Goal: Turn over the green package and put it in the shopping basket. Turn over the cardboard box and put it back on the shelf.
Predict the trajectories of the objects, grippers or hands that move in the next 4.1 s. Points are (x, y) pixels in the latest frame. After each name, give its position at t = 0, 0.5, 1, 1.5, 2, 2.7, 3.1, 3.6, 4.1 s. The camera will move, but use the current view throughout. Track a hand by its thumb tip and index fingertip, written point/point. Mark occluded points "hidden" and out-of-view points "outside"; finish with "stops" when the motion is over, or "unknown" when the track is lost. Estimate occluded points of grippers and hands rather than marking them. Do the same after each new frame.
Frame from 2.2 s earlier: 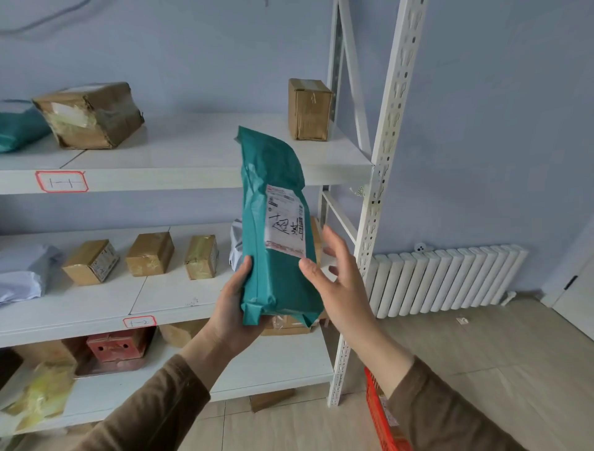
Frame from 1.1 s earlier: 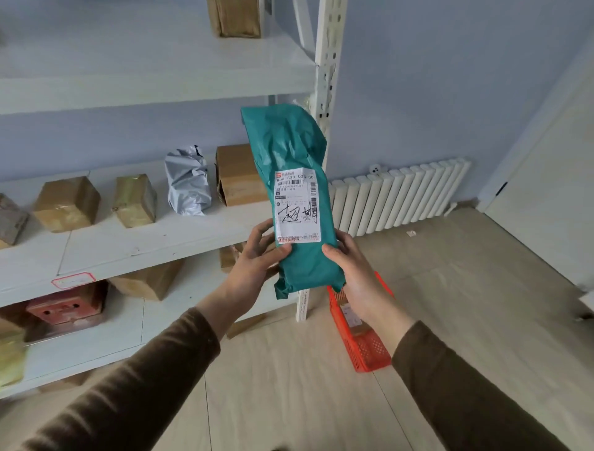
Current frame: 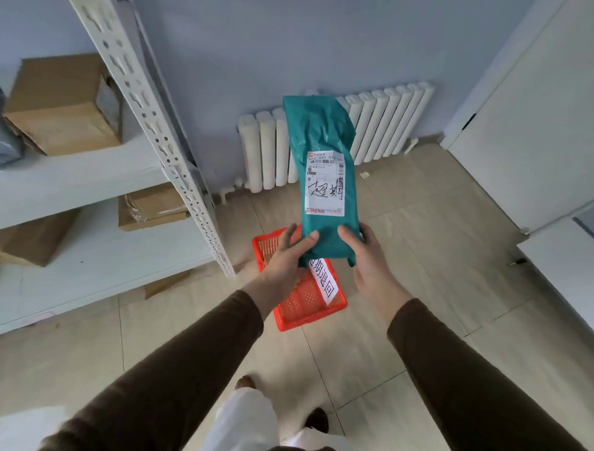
green plastic package: (323, 179) (319, 203) (309, 238) (301, 255) stops
left hand: (317, 236)/(304, 227) (323, 241)/(319, 242) (314, 264)/(311, 268) (308, 272)/(310, 277) (306, 270)/(309, 277) (309, 273)/(313, 279) (292, 229)/(300, 235) (176, 130)/(191, 142) outside
right hand: (336, 231)/(340, 223) (338, 237)/(333, 245) (320, 260)/(315, 265) (309, 267)/(309, 271) (307, 270)/(306, 273) (316, 266)/(316, 272) (308, 225)/(306, 230) (207, 122)/(204, 128) outside

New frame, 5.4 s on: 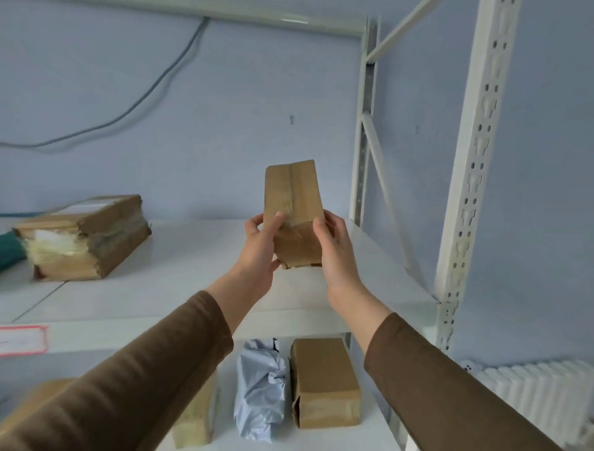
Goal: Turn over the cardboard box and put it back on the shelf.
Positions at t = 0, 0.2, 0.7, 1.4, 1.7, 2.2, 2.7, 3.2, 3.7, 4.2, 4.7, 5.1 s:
crumpled cardboard box: (293, 212) (255, 213) (231, 253) (243, 271) (211, 265) (234, 268) (251, 254) (232, 246) (205, 237) stops
left hand: (282, 214)/(275, 217) (239, 235)/(250, 231) (180, 281)/(216, 273) (186, 315)/(185, 265) (176, 302)/(209, 290) (175, 306)/(193, 281) (173, 316)/(192, 261) (179, 272)/(189, 257) (164, 219)/(174, 231) (159, 232)/(144, 219) (263, 370)/(266, 345) (302, 385)/(298, 377)
right hand: (316, 217)/(317, 211) (271, 247)/(281, 228) (256, 270)/(264, 268) (263, 342)/(271, 286) (163, 339)/(231, 258) (222, 345)/(278, 265) (252, 293)/(273, 281) (243, 253)/(240, 262) (210, 230)/(203, 239) (223, 243)/(241, 235) (313, 352)/(305, 353) (360, 381)/(358, 372)

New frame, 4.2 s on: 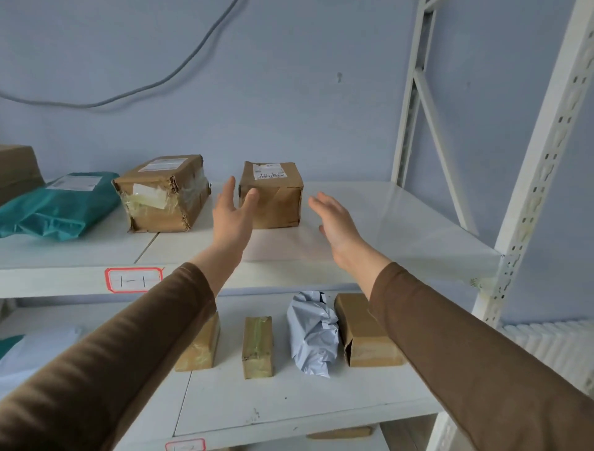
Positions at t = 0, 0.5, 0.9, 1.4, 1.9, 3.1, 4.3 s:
large smooth cardboard box: (366, 332) (366, 332) (366, 332) (373, 327) (392, 338) (370, 409) (378, 410)
left hand: (253, 186)/(232, 175) (358, 307)/(356, 288) (365, 329)/(357, 323) (358, 323)/(343, 331) (365, 327)/(364, 337) (337, 428)/(344, 416) (341, 428)/(377, 423)
right hand: (310, 197)/(317, 192) (398, 294)/(389, 295) (417, 326)/(413, 319) (394, 325)/(398, 329) (421, 324)/(419, 336) (447, 446)/(427, 415) outside/(430, 432)

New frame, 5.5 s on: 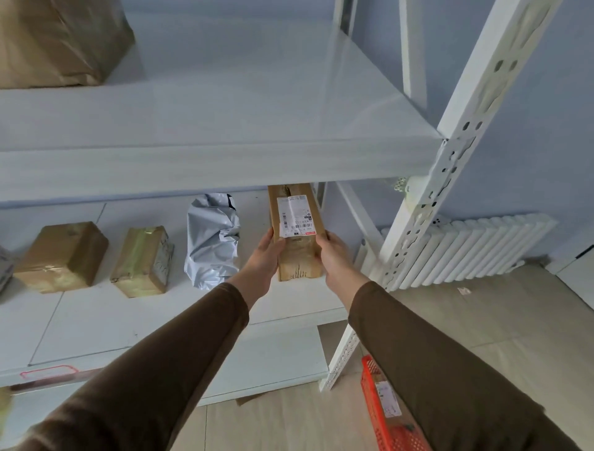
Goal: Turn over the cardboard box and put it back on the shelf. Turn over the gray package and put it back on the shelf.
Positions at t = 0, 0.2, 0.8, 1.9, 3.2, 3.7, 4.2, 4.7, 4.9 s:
gray plastic package: (213, 240) (213, 240) (213, 240) (191, 279) (288, 409) (250, 330) (191, 277) (205, 238) (207, 238)
left hand: (286, 241)/(285, 225) (286, 232)/(289, 223) (214, 230)/(198, 213) (162, 273)/(156, 239) (230, 395)/(226, 341) (206, 336)/(210, 298) (196, 281)/(185, 271) (212, 245)/(197, 238) (215, 241)/(187, 233)
right hand: (319, 232)/(312, 233) (322, 226)/(315, 228) (242, 237)/(247, 213) (239, 277)/(235, 274) (327, 369)/(298, 347) (306, 304)/(283, 302) (239, 264)/(227, 277) (236, 253)/(233, 256) (236, 261)/(234, 256)

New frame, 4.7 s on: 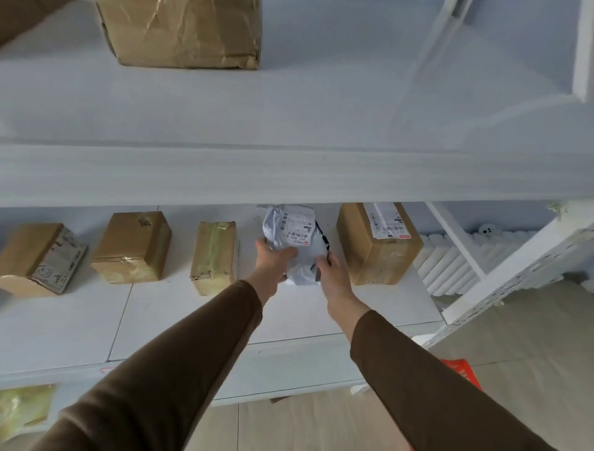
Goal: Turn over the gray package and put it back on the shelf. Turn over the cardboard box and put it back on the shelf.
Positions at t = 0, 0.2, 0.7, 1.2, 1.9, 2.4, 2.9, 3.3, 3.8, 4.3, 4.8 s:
small narrow box with yellow tape: (214, 257) (214, 257) (214, 257) (210, 267) (330, 348) (319, 368) (323, 384) (301, 399) (241, 327) (213, 260) (215, 248)
left hand: (295, 248)/(275, 239) (298, 244)/(262, 232) (217, 247)/(196, 227) (180, 257)/(197, 260) outside/(365, 411) (300, 438)/(319, 390) outside/(296, 389) outside/(287, 399) (221, 358)/(217, 345) (199, 278)/(207, 271) (200, 261)/(191, 248)
right hand: (319, 258)/(314, 261) (316, 266)/(313, 260) (238, 259)/(243, 233) (217, 262)/(226, 263) (398, 376)/(346, 350) outside/(349, 415) outside/(373, 391) outside/(347, 393) (256, 353)/(266, 343) (233, 272)/(222, 277) (220, 262)/(231, 255)

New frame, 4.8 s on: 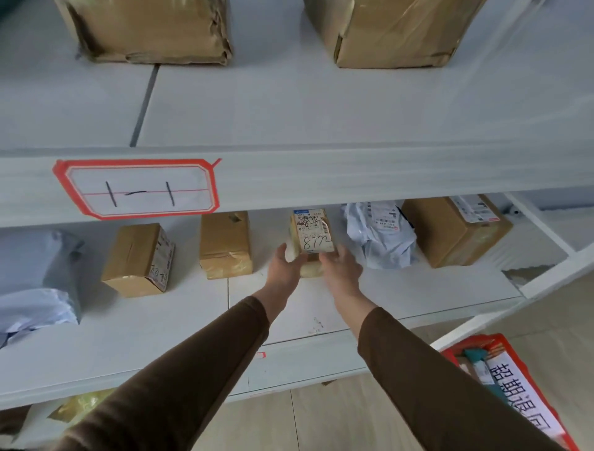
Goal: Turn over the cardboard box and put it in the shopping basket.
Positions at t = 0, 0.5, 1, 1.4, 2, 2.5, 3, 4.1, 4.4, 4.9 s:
small squarish taped cardboard box: (226, 245) (227, 242) (265, 328) outside outside outside outside outside outside outside
left hand: (304, 253)/(285, 241) (211, 252)/(209, 248) (220, 348)/(222, 360) outside outside outside outside outside outside/(487, 400) outside/(563, 450)
right hand: (322, 253)/(327, 246) (233, 253)/(235, 246) (295, 341)/(306, 333) outside outside outside/(414, 444) outside outside outside outside

